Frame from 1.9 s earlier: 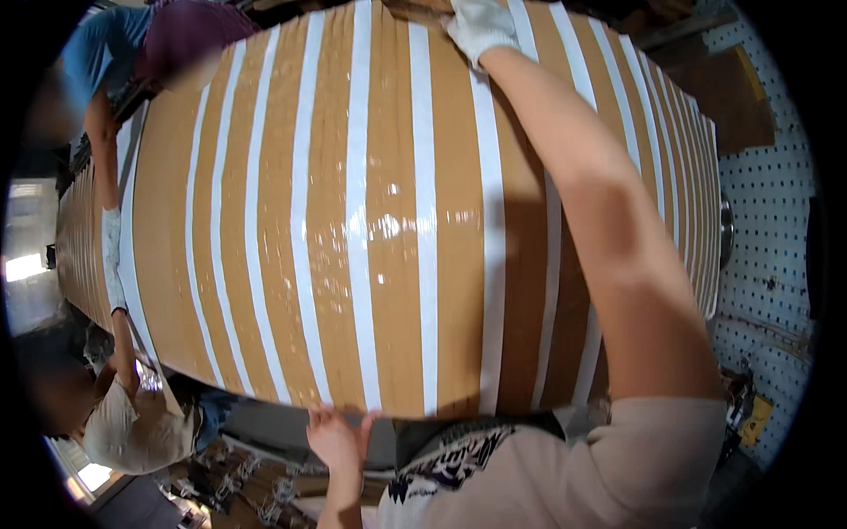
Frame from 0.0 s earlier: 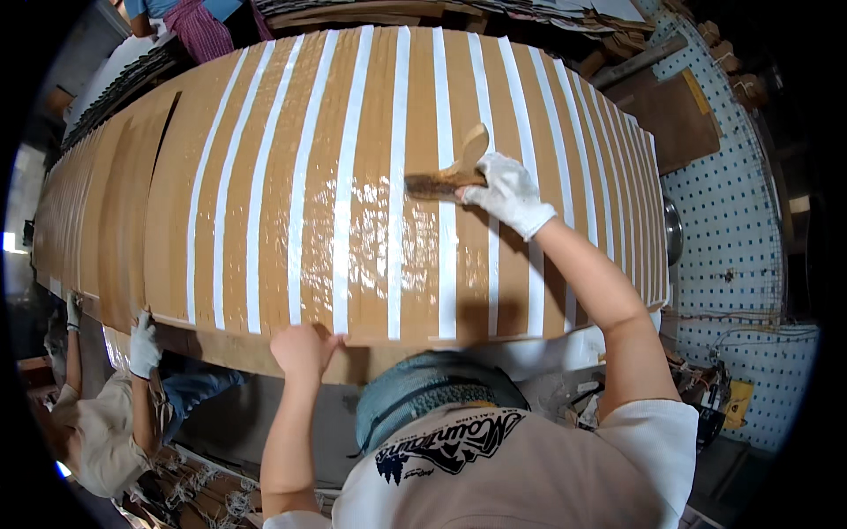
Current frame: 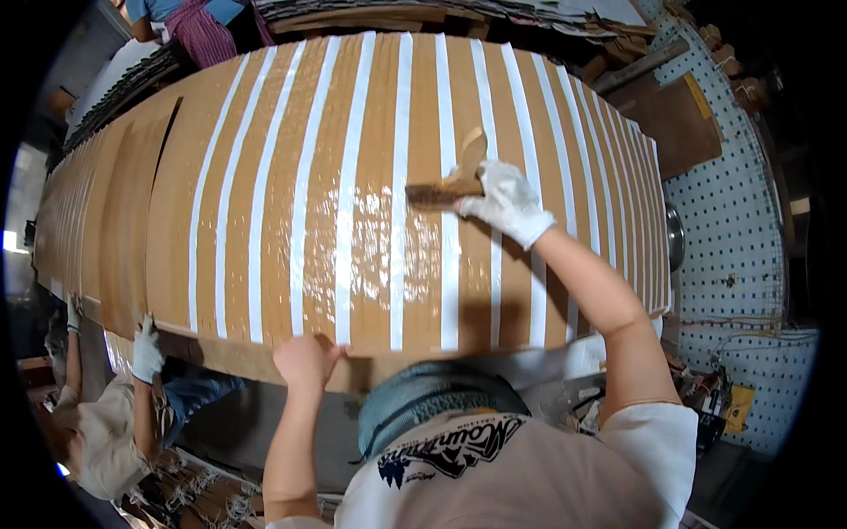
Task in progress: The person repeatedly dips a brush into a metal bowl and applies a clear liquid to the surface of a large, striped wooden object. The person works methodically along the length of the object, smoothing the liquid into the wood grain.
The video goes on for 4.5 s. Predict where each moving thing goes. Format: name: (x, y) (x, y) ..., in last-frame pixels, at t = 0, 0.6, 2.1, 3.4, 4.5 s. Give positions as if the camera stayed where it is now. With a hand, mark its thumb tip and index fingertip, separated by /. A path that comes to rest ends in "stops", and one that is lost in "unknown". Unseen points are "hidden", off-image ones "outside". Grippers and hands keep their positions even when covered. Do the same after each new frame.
wide wooden-handled brush: (447, 189) (431, 37) (271, 58) (348, 76) (509, 146)
left hand: (348, 349)/(318, 351) (346, 374)/(309, 363) (348, 374)/(300, 354) (352, 363)/(299, 353) (351, 353)/(297, 344)
right hand: (462, 205)/(478, 181) (429, 50)/(442, 35) (263, 56)/(275, 56) (343, 80)/(364, 81) (498, 144)/(508, 145)

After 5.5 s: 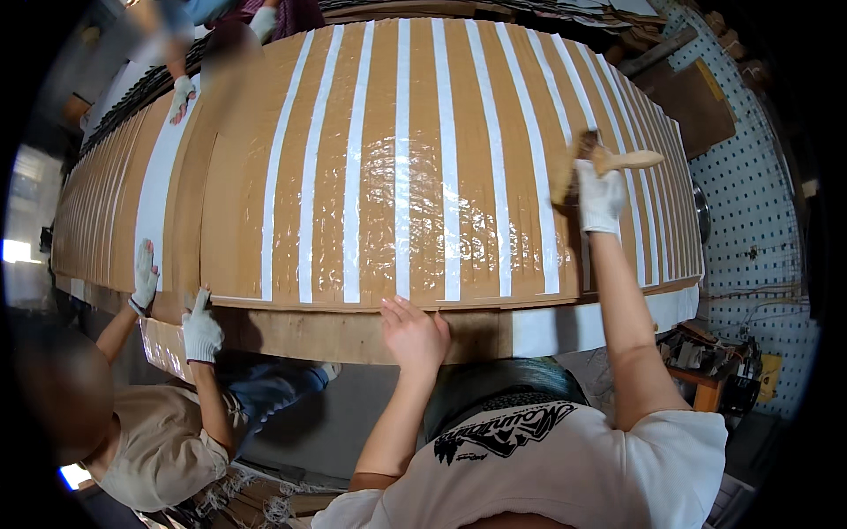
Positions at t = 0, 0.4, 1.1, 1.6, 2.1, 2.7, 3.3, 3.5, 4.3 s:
wide wooden-handled brush: (586, 163) (409, 205) (343, 235) (599, 225) (337, 190) (446, 251) (629, 278) (645, 271) (534, 232)
left hand: (433, 316)/(394, 298) (410, 321)/(384, 300) (345, 329)/(341, 305) (356, 330)/(344, 304) (364, 328)/(350, 302) (361, 330)/(346, 302) (519, 318)/(517, 295) (520, 319)/(516, 297) (432, 319)/(418, 299)
right hand: (569, 163)/(574, 164) (411, 224)/(429, 223) (349, 258)/(376, 261) (593, 228)/(605, 227) (356, 191)/(334, 182) (455, 225)/(432, 217) (636, 265)/(626, 255) (655, 266)/(650, 254) (543, 224)/(531, 201)

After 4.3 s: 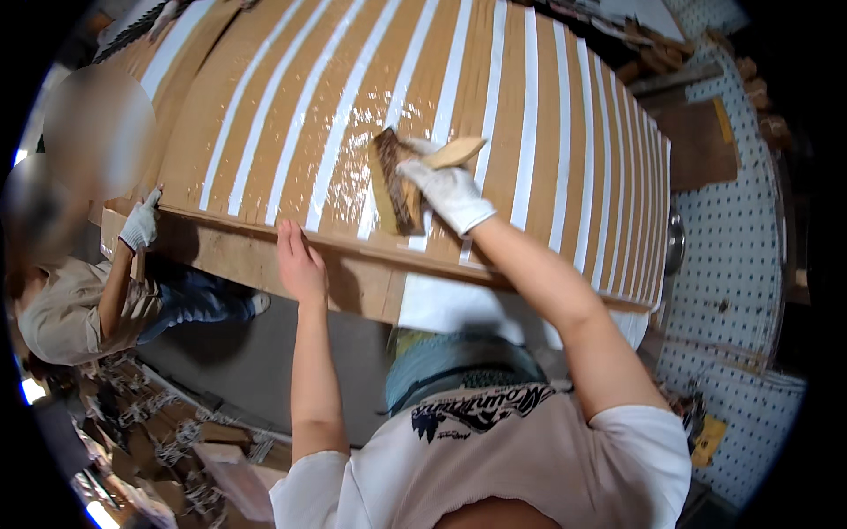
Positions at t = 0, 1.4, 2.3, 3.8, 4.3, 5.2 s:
wide wooden-handled brush: (408, 176) (649, 300) (658, 248) (626, 203) (493, 126) (482, 20)
left hand: (303, 248)/(292, 224) (592, 254)/(589, 259) (610, 249)/(613, 262) (480, 277)/(487, 247) (416, 287)/(432, 253) (411, 299)/(430, 275)
right hand: (413, 166)/(416, 146) (658, 305)/(654, 302) (662, 244)/(660, 244) (646, 206)/(639, 197) (499, 130)/(501, 119) (497, 34)/(496, 23)

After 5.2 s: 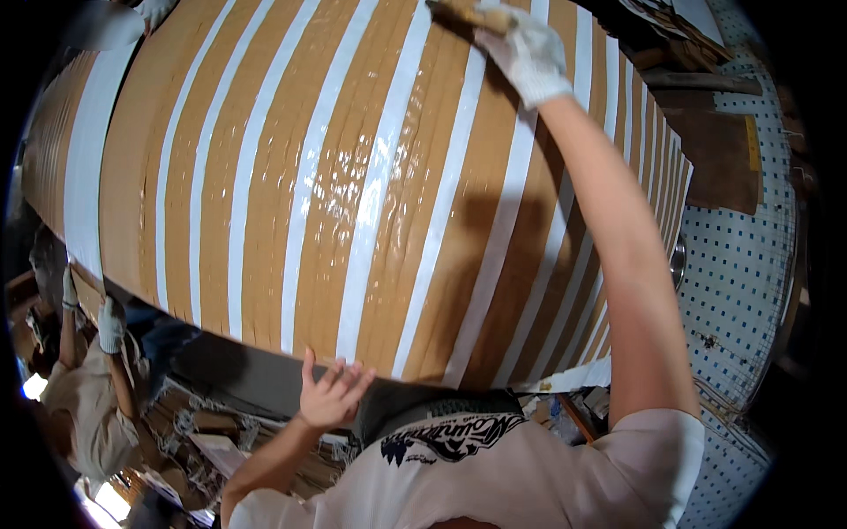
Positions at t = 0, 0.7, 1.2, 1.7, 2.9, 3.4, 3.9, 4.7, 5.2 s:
wide wooden-handled brush: (463, 13) (379, 247) (402, 346) (432, 364) hidden (500, 330) (485, 388) (556, 171) (567, 5)
left hand: (352, 393)/(370, 372) (353, 388)/(360, 366) (318, 349)/(296, 332) (375, 355)/(317, 351) (365, 372)/(288, 350) (364, 358)/(308, 352) (362, 347)/(308, 353) (361, 351)/(320, 347) (357, 371)/(275, 347)
right hand: (487, 38)/(487, 18) (420, 260)/(397, 238) (423, 350)/(408, 337) (460, 363)/(443, 349) (546, 20)/(556, 13) (523, 314)/(514, 300) (500, 386)/(495, 367) (553, 198)/(580, 194) (573, 15)/(579, 7)

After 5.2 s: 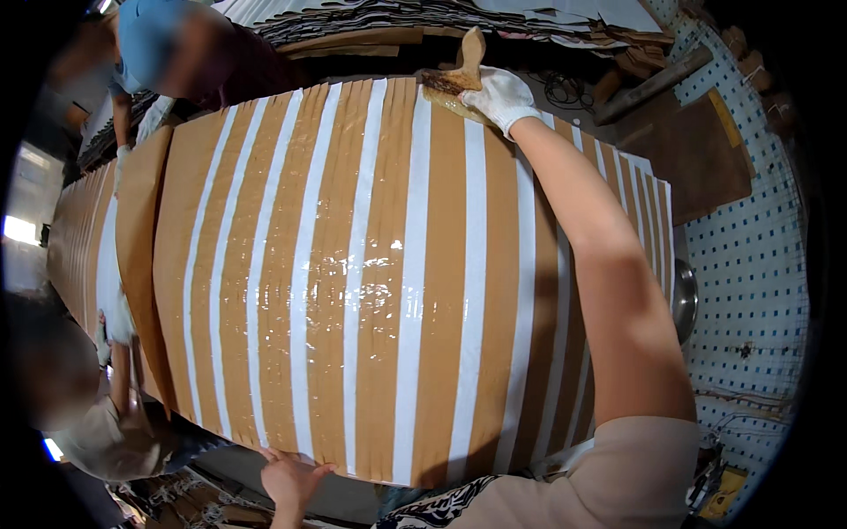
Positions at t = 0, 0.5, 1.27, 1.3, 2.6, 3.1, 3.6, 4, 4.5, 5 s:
wide wooden-handled brush: (457, 83) (438, 74) (339, 85) (340, 80) (542, 138) (228, 152) (544, 178) (235, 215) (533, 241) (230, 313)
right hand: (463, 93)/(471, 79) (436, 89)/(456, 74) (344, 95)/(352, 71) (343, 92)/(351, 69) (540, 123)/(554, 126) (231, 156)/(253, 149) (530, 165)/(548, 164) (235, 226)/(268, 223) (517, 232)/(537, 230) (233, 331)/(259, 320)

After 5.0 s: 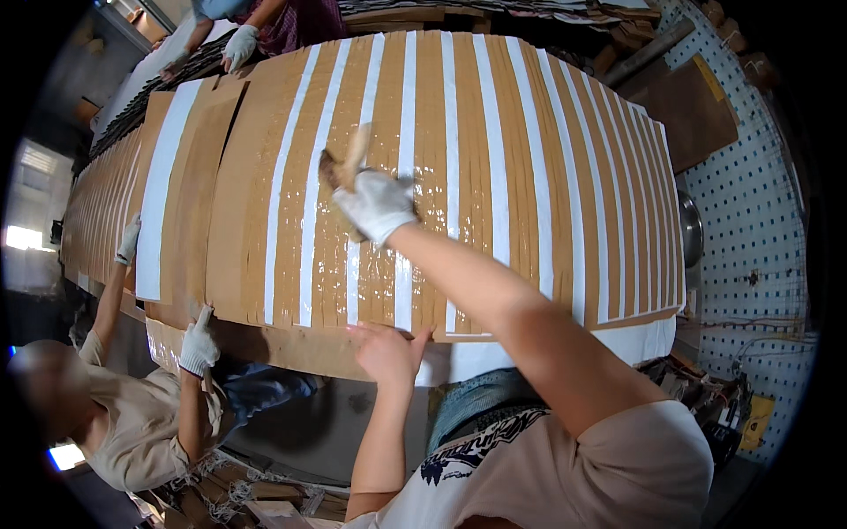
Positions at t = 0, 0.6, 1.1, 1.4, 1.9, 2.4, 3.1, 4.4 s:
wide wooden-handled brush: (341, 175) (406, 222) (594, 233) (420, 185) (405, 279) (579, 298) (646, 265) (673, 240)
left hand: (430, 332)/(359, 325) (431, 343)/(359, 325) (397, 348)/(362, 328) (359, 350)/(335, 332) (359, 353)/(334, 325) (486, 342)/(473, 330) (553, 332)/(531, 327) (487, 358)/(446, 353)
right hand: (346, 186)/(365, 186) (410, 233)/(429, 240) (582, 236)/(599, 241) (435, 194)/(435, 175) (412, 263)/(398, 270) (591, 289)/(576, 280) (650, 278)/(646, 262) (673, 240)/(672, 247)

